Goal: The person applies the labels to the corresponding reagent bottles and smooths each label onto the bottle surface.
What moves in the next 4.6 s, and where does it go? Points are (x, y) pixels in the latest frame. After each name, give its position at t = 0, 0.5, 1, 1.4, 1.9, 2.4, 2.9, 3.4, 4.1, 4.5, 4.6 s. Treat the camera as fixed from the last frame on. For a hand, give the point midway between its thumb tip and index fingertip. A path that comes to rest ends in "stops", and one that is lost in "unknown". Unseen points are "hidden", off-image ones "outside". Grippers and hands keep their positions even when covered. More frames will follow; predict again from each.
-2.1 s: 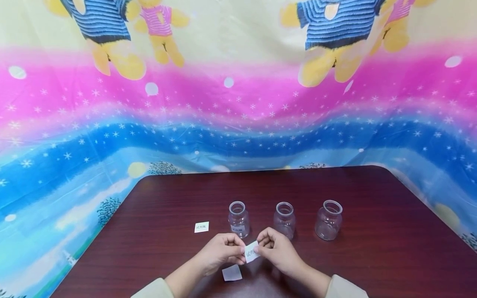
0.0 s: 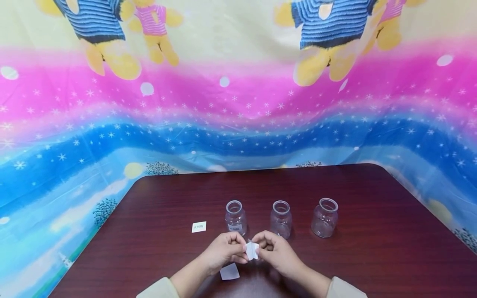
white printed label: (255, 251) (259, 254) (259, 254) (261, 252) (267, 255) (272, 255) (269, 254) (270, 255) (275, 250) (277, 245) (278, 242)
blank label backing paper: (249, 251) (250, 253) (251, 253) (252, 255) (256, 258) (261, 267) (260, 273) (260, 285) stops
left hand: (250, 250) (250, 251) (250, 251) (248, 255) (252, 258) (258, 264) (259, 260) (267, 253) (273, 247) (273, 241) (273, 240)
right hand: (257, 249) (261, 253) (262, 255) (265, 251) (272, 252) (275, 252) (274, 250) (274, 248) (281, 246) (287, 242) (288, 242)

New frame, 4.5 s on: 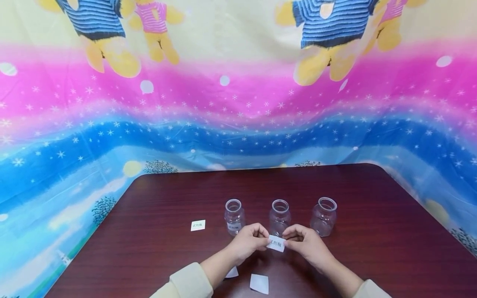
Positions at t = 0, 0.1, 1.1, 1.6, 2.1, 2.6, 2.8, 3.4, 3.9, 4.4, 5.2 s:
white printed label: (276, 243) (277, 241) (282, 234) (281, 231) (280, 230) (280, 230) (280, 229) (280, 229) (279, 230) stops
left hand: (273, 240) (272, 239) (278, 235) (276, 232) (276, 231) stops
right hand: (286, 241) (287, 241) (291, 233) (291, 231) (290, 230) (290, 229) (290, 229) (291, 229) (288, 220) (285, 220) (284, 221)

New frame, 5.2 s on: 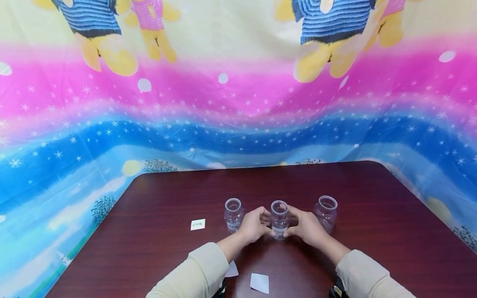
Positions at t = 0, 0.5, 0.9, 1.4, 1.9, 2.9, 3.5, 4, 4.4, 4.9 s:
left hand: (276, 226) (276, 226) (273, 229) (262, 234) (243, 240) (203, 237) (190, 231) (189, 226) stops
right hand: (284, 220) (286, 218) (291, 219) (291, 227) (269, 236) (229, 240) (216, 239) (207, 234) (205, 226) (205, 226)

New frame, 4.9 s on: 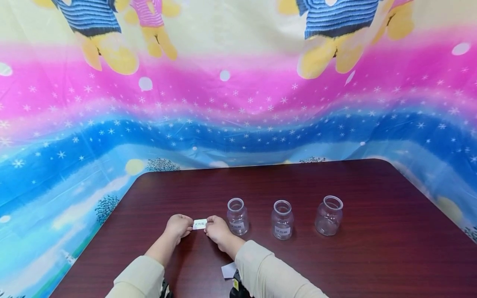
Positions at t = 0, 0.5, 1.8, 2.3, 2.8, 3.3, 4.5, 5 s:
white printed label: (200, 224) (199, 222) (198, 231) (205, 232) (218, 232) (231, 236) (252, 243) (260, 242)
left hand: (193, 224) (197, 223) (196, 229) (201, 232) (213, 230) (224, 234) (246, 243) (257, 242)
right hand: (207, 226) (207, 226) (206, 230) (214, 229) (227, 228) (240, 232) (261, 239) (270, 238)

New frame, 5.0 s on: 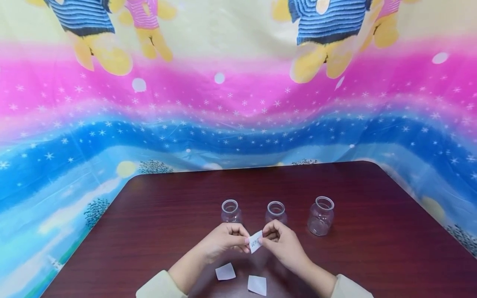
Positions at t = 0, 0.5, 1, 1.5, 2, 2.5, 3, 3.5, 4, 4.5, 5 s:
white printed label: (255, 242) (259, 243) (261, 245) (264, 246) (266, 245) (268, 244) (274, 248) (284, 250) (291, 254) (296, 256) (298, 256)
blank label backing paper: hidden hidden hidden hidden (258, 243) (259, 242) (266, 247) (275, 253) (277, 255) (282, 267) (281, 276)
left hand: (252, 243) (259, 241) (264, 245) (263, 244) (259, 239) (259, 239) (265, 244) (274, 249) (278, 251) (281, 262) (283, 258)
right hand: (264, 238) (263, 243) (263, 246) (266, 245) (268, 244) (270, 245) (278, 245) (287, 247) (296, 252) (301, 250) (303, 249)

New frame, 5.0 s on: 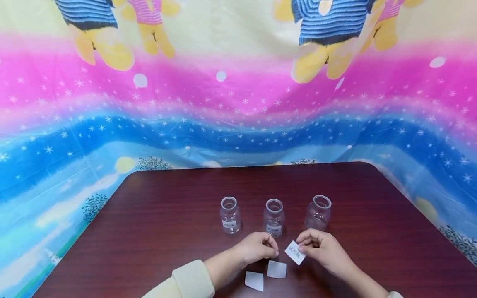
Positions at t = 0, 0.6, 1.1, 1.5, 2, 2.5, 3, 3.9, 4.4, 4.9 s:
white printed label: (295, 252) (300, 253) (305, 247) (312, 238) (318, 233) (321, 229) stops
left hand: (280, 255) (293, 246) (303, 244) (309, 238) (315, 233) (318, 230) (319, 228) (317, 224) (316, 224) (315, 221)
right hand: (300, 246) (302, 245) (313, 241) (323, 235) (329, 234) (332, 230) (331, 226) (330, 223) (331, 223) (332, 220)

